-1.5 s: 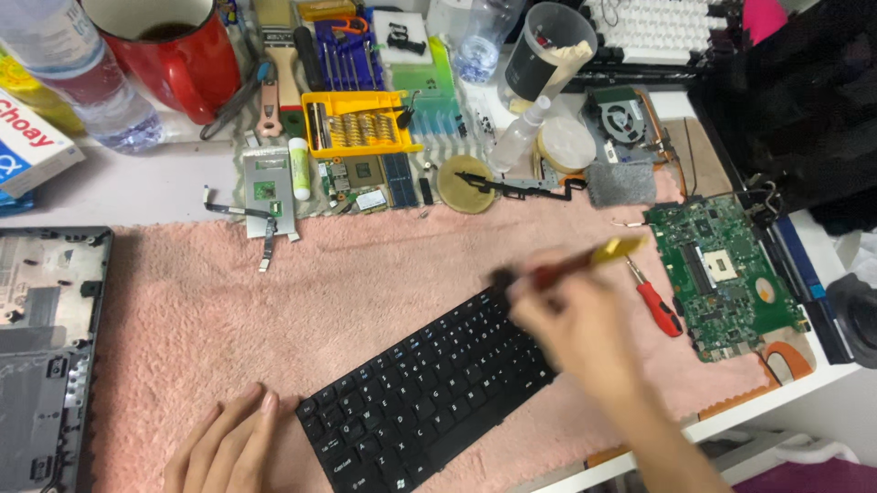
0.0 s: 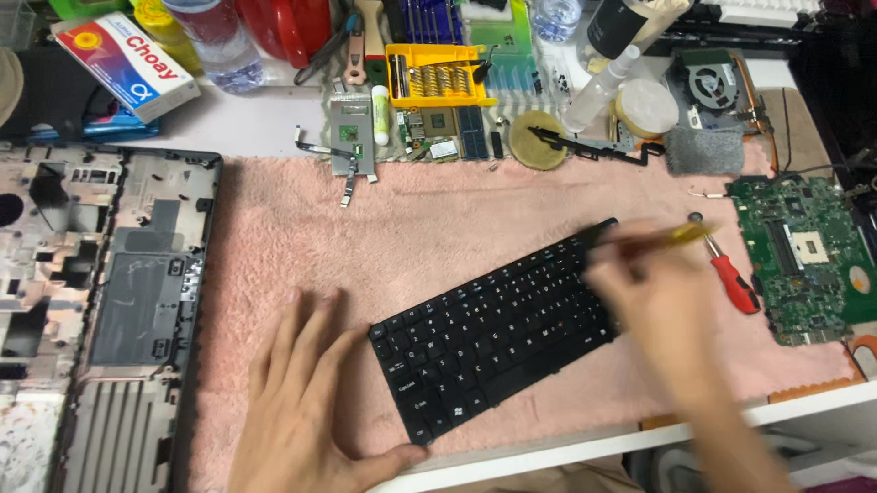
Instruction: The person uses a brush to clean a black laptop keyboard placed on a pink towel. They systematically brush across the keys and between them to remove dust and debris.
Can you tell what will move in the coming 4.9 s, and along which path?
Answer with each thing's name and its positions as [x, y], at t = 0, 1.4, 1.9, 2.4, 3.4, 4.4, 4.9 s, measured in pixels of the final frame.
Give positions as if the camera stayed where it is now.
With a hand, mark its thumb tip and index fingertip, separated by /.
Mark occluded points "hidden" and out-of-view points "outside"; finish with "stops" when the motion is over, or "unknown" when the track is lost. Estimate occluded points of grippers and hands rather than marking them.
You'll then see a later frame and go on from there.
red and gold handled brush with black bristles: [644, 245] [472, 274] [637, 314] [418, 299] [465, 281] [779, 282] [703, 287]
left hand: [425, 458]/[362, 329] [430, 459]/[339, 312] [427, 459]/[362, 319] [414, 431]/[360, 289] [417, 431]/[367, 292] [371, 336]/[384, 331] [371, 329]/[384, 332]
right hand: [596, 267]/[603, 252] [436, 315]/[437, 296] [572, 309]/[582, 234] [369, 342]/[364, 323] [456, 304]/[461, 307] [683, 248]/[707, 228] [609, 280]/[608, 261]

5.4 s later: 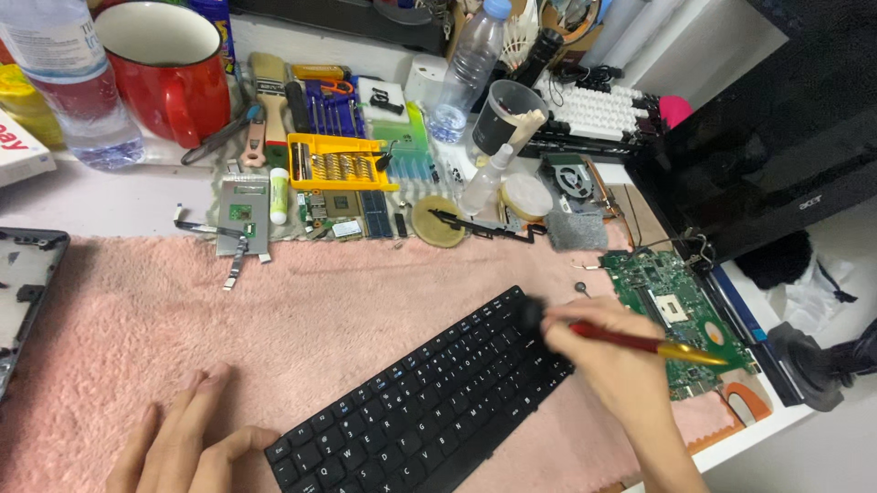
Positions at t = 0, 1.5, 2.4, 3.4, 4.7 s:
red and gold handled brush with black bristles: [619, 338] [535, 432] [580, 376] [432, 476] [683, 334]
left hand: [236, 445]/[268, 444] outside/[270, 437] outside/[273, 446] outside/[276, 442] outside/[274, 422]
right hand: [548, 331]/[546, 312] [464, 412]/[460, 387] [517, 360]/[517, 337] [348, 484]/[331, 456] [623, 314]/[627, 292]

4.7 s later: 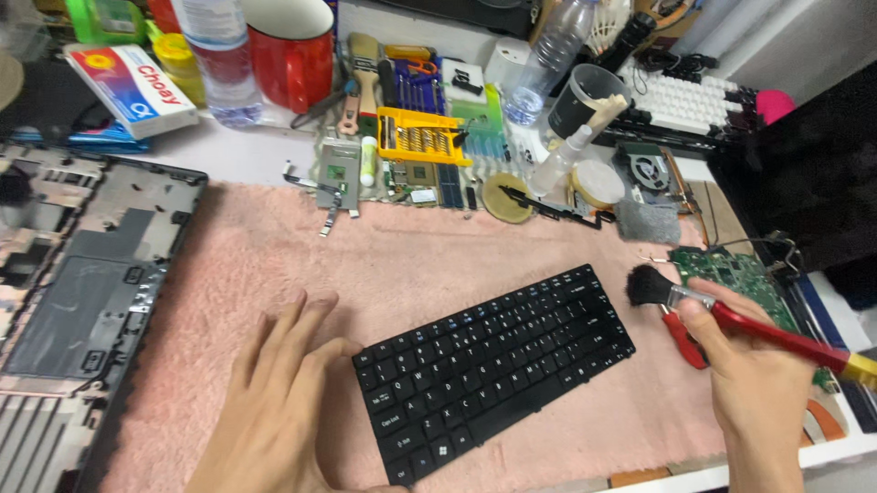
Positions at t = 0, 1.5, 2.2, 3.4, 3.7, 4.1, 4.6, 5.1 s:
red and gold handled brush with black bristles: [754, 329] [666, 264] [656, 268] [525, 311] [546, 330] [524, 336] [544, 339] [557, 343]
left hand: outside/[352, 350] [371, 483]/[351, 340] [374, 464]/[345, 340] outside/[354, 345] stops
right hand: [688, 303]/[695, 283] [598, 289]/[600, 289] [608, 281]/[617, 286] [446, 353]/[446, 345] [499, 339]/[506, 325] [468, 343]/[471, 350] [489, 346]/[495, 353] [503, 345]/[506, 356]

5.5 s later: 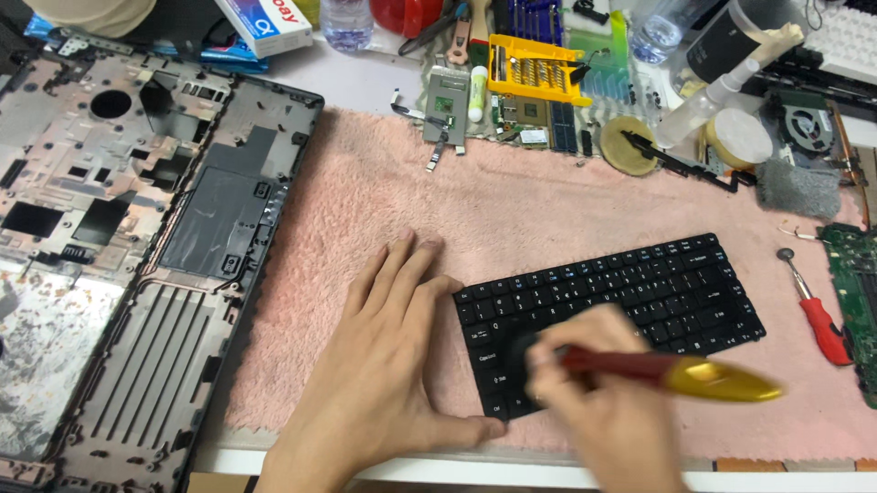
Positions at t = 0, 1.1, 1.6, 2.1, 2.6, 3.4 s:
red and gold handled brush with black bristles: [633, 367] [786, 318] [777, 298] [725, 309] [540, 400] [752, 334]
left hand: [503, 441]/[454, 288] [488, 444]/[456, 291] [473, 420]/[450, 285] [486, 434]/[456, 284] [483, 439]/[457, 295] [503, 435]/[457, 291]
right hand: [539, 356]/[538, 357] [698, 315]/[689, 313] [691, 303]/[679, 302] [645, 316]/[641, 313] [494, 393]/[520, 395] [670, 323]/[682, 338]

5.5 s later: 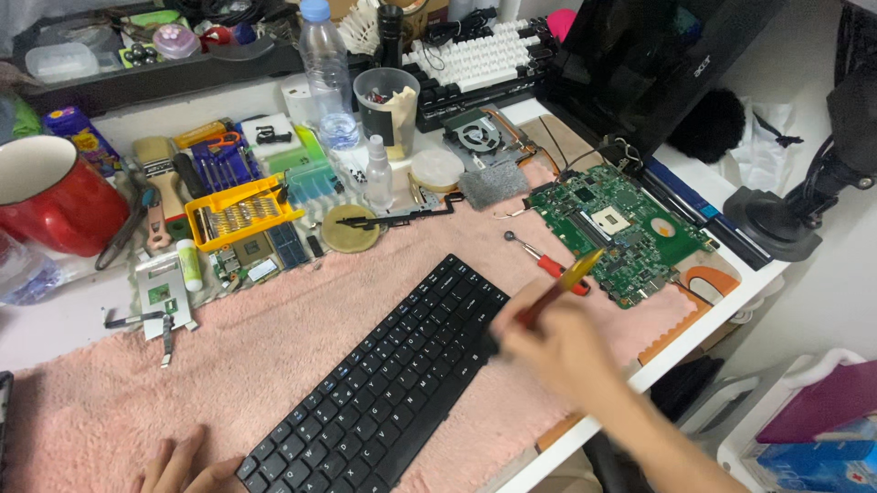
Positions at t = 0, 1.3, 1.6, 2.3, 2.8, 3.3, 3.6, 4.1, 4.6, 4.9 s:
red and gold handled brush with black bristles: [543, 301] [491, 389] [520, 349] outside [453, 430] [439, 352] [292, 366] [276, 344] [318, 417] [365, 428]
left hand: [234, 478]/[236, 457] outside/[236, 458] outside/[236, 458] outside/[228, 465] outside/[221, 468] outside/[226, 438] outside/[195, 435] outside/[200, 433] outside/[216, 435] outside/[220, 433]
right hand: [508, 329]/[500, 331] [476, 373]/[481, 377] [467, 374]/[464, 380] outside outside [374, 364]/[364, 357] [244, 411]/[271, 405] [238, 397]/[279, 417] [279, 456]/[311, 458] [322, 485]/[357, 483]

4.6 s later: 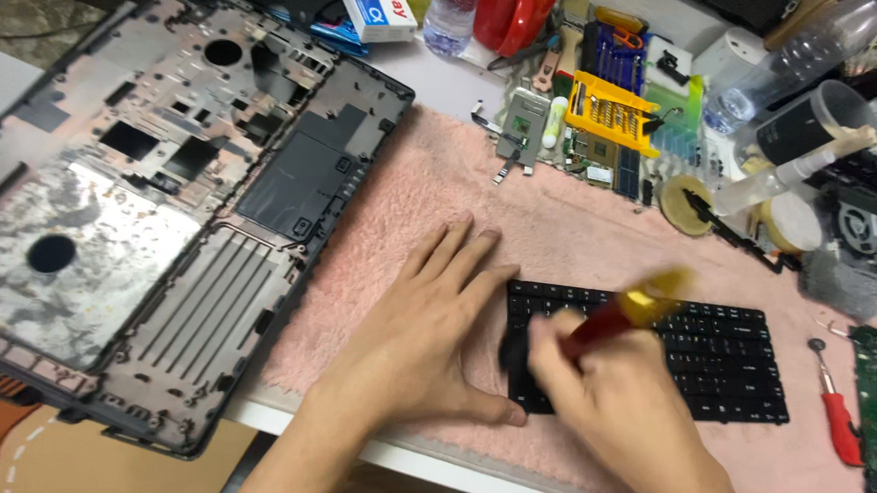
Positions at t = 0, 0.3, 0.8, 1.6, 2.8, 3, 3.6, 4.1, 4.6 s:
red and gold handled brush with black bristles: [595, 329] [615, 372] [688, 395] [621, 263] [651, 263] [644, 255] [602, 358] [791, 343] [626, 299]
left hand: [519, 431]/[518, 267] [515, 463]/[522, 269] [522, 464]/[520, 269] [527, 428]/[520, 268] [531, 420]/[537, 270] [533, 420]/[537, 270] [527, 422]/[536, 275] [536, 439]/[538, 274] [571, 431]/[566, 283]
right hand: [543, 326]/[550, 348] [543, 374]/[560, 398] [588, 364]/[570, 383] [563, 284]/[582, 341] [579, 279]/[590, 342] [570, 283]/[587, 347] [574, 345]/[595, 404] [669, 318]/[656, 308] [583, 311]/[585, 348]

